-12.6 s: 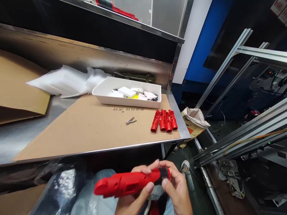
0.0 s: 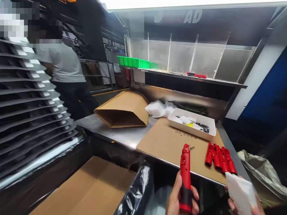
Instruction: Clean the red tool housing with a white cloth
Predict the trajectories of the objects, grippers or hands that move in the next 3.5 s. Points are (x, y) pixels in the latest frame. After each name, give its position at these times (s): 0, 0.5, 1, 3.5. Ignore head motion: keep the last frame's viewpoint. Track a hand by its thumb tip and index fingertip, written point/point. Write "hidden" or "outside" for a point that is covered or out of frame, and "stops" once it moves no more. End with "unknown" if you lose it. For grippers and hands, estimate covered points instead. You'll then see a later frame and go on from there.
red and black tool housing: (186, 178) (224, 203) (214, 191) (216, 178)
white cloth: hidden (240, 189) (225, 212) (229, 180)
left hand: (180, 171)/(192, 180) (219, 196)/(215, 181) (213, 196)/(207, 181) (214, 175)/(210, 170)

